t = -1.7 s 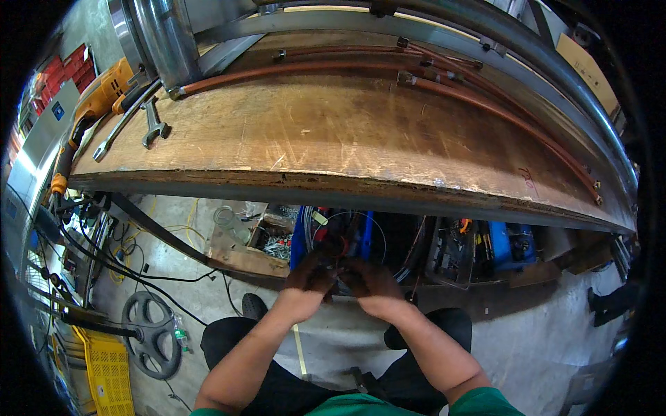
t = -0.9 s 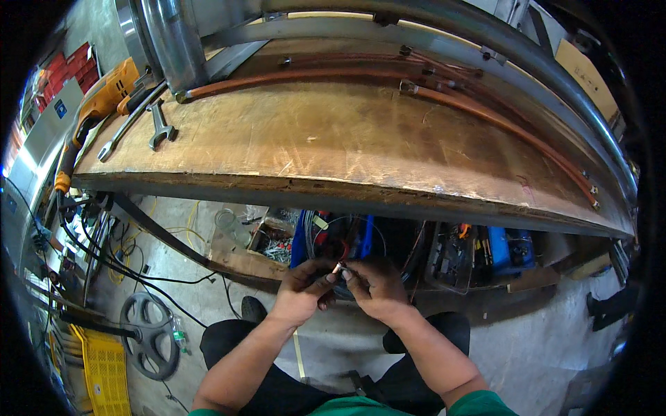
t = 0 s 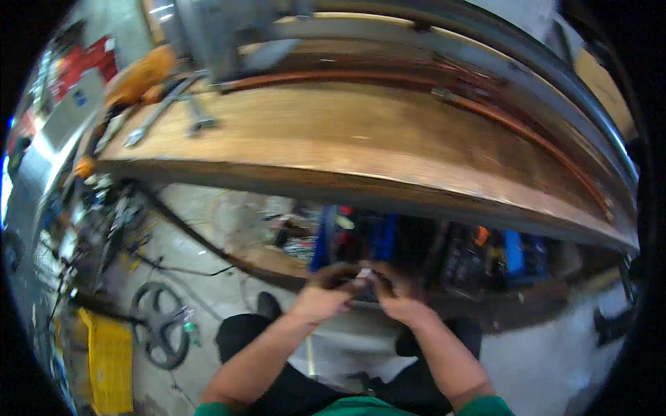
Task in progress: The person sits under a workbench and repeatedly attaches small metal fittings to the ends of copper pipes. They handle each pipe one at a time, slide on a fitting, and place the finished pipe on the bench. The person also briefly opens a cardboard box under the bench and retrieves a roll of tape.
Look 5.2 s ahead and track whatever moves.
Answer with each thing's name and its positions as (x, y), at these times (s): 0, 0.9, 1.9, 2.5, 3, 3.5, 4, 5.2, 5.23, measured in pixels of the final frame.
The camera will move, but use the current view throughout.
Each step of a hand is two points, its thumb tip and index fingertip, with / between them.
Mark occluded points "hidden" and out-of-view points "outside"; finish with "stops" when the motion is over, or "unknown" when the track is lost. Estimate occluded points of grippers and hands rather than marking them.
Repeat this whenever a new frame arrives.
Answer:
short thin copper pipe: hidden (371, 259) (357, 277) (361, 280) (331, 327) (331, 324) stops
left hand: (363, 280)/(366, 276) (371, 256)/(366, 241) (357, 280)/(361, 274) (366, 282)/(364, 274) (363, 276)/(363, 278) (367, 277)/(363, 279) (363, 272)/(361, 275) (360, 281)/(360, 283) (360, 280)/(360, 283)
right hand: (375, 279)/(368, 265) (379, 256)/(375, 248) (367, 278)/(364, 265) (374, 277)/(371, 264) (377, 276)/(373, 263) (376, 277)/(373, 265) (372, 282)/(369, 267) (373, 284)/(371, 275) (373, 284)/(372, 274)

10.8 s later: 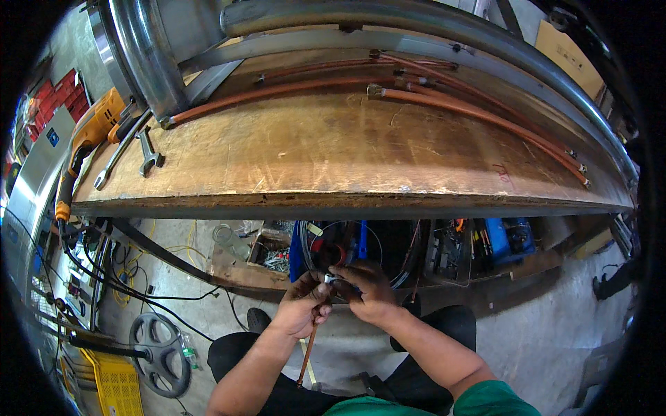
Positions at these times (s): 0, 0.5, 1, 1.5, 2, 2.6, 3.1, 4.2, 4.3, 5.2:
short thin copper pipe: (313, 332) (312, 327) (312, 328) (307, 331) (294, 330) (281, 328) (289, 353) (303, 330) (305, 332) (403, 302)
white thread seal tape roll: hidden hidden hidden hidden hidden hidden (313, 142) (319, 111) stops
left hand: (324, 283)/(323, 281) (321, 278)/(327, 284) (318, 279)/(321, 282) (327, 278)/(327, 282) (329, 290)/(325, 285) (278, 262)/(280, 261) (281, 268)/(282, 260) (258, 265)/(272, 269) (262, 264)/(275, 268) (391, 356)/(388, 363)
right hand: (338, 288)/(333, 270) (336, 284)/(331, 272) (341, 282)/(333, 272) (343, 288)/(334, 273) (338, 296)/(337, 287) (315, 385)/(308, 374) (326, 164)/(312, 128) (336, 391)/(336, 383) (333, 386)/(337, 380) (408, 261)/(402, 263)

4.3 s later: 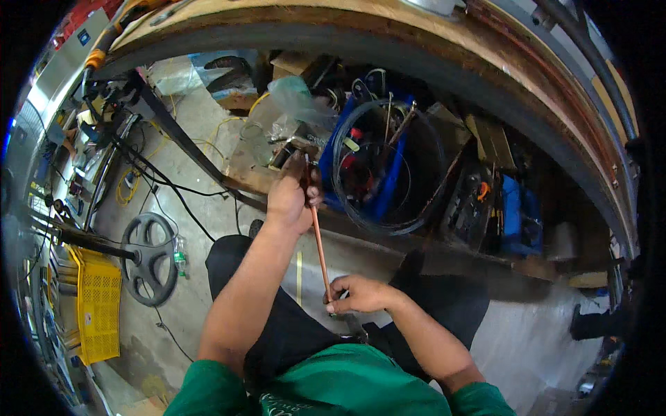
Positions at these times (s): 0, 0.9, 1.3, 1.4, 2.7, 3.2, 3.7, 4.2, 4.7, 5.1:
short thin copper pipe: (318, 239) (424, 235) (416, 224) (407, 225) (452, 247) (417, 234) (362, 241) (364, 195) (348, 170) (322, 209)
white thread seal tape roll: (436, 5) (436, 5) (436, 5) (436, 5) (436, 5) (436, 5) (436, 5) (436, 5) (422, 4) (360, 227)
left hand: (296, 152)/(308, 160) (400, 289)/(393, 297) (402, 266)/(397, 275) (398, 255)/(397, 264) (423, 279)/(411, 296) (375, 263)/(371, 263) (370, 217)/(371, 172) (361, 171)/(367, 169) (355, 166)/(355, 163) (351, 201)/(365, 201)
right hand: (328, 310)/(332, 305) (438, 195)/(430, 197) (422, 197)/(417, 206) (412, 201)/(406, 208) (492, 201)/(487, 205) (465, 201)/(467, 196) (364, 240)/(350, 241) (450, 218)/(454, 194) (450, 32)/(444, 0) (376, 236)/(370, 222)

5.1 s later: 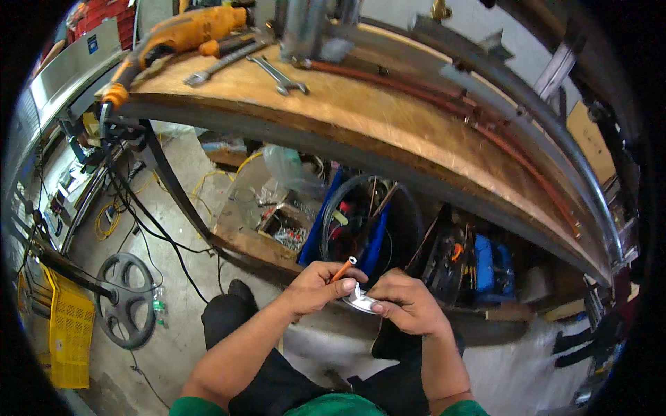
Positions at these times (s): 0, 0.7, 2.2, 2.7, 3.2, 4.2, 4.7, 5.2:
short thin copper pipe: (328, 285) (357, 282) (362, 277) (362, 280) (365, 274) (364, 276) (357, 274) (330, 303)
white thread seal tape roll: (363, 302) (399, 291) hidden hidden hidden hidden hidden hidden
left hand: (355, 279)/(363, 278) (380, 294)/(380, 282) (369, 285)/(368, 269) (369, 279)/(364, 264) (367, 277)/(367, 268) (371, 280)/(369, 274) (362, 273)/(359, 272) (359, 277)/(355, 274)
right hand: (376, 308)/(371, 297) (393, 298)/(392, 283) (378, 279)/(376, 275) (378, 276)/(375, 273) (377, 275)/(378, 267) (372, 278)/(375, 264) (370, 277)/(369, 266) (369, 282)/(366, 266)

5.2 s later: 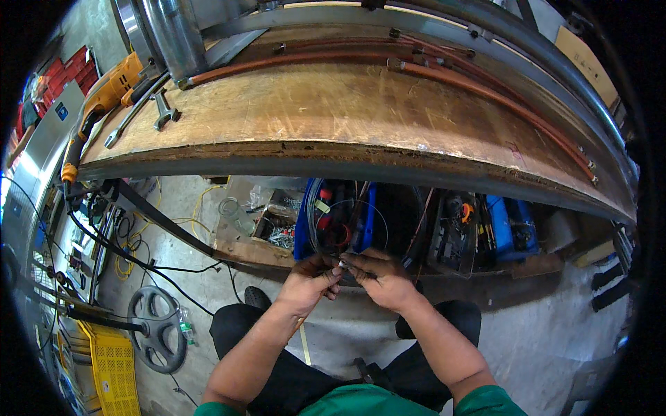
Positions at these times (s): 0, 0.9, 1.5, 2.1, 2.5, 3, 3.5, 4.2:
short thin copper pipe: (314, 303) (340, 273) (316, 310) stops
left hand: (339, 270)/(337, 267) (342, 268)/(342, 274) (340, 269)/(340, 274) (324, 252)/(332, 263) (334, 270)/(333, 269) (337, 272)/(336, 265) (333, 266)/(333, 265) (343, 277)/(339, 271)
right hand: (352, 273)/(344, 257) (357, 272)/(350, 260) (354, 273)/(349, 260) (349, 283)/(347, 272) (356, 275)/(353, 262) stops

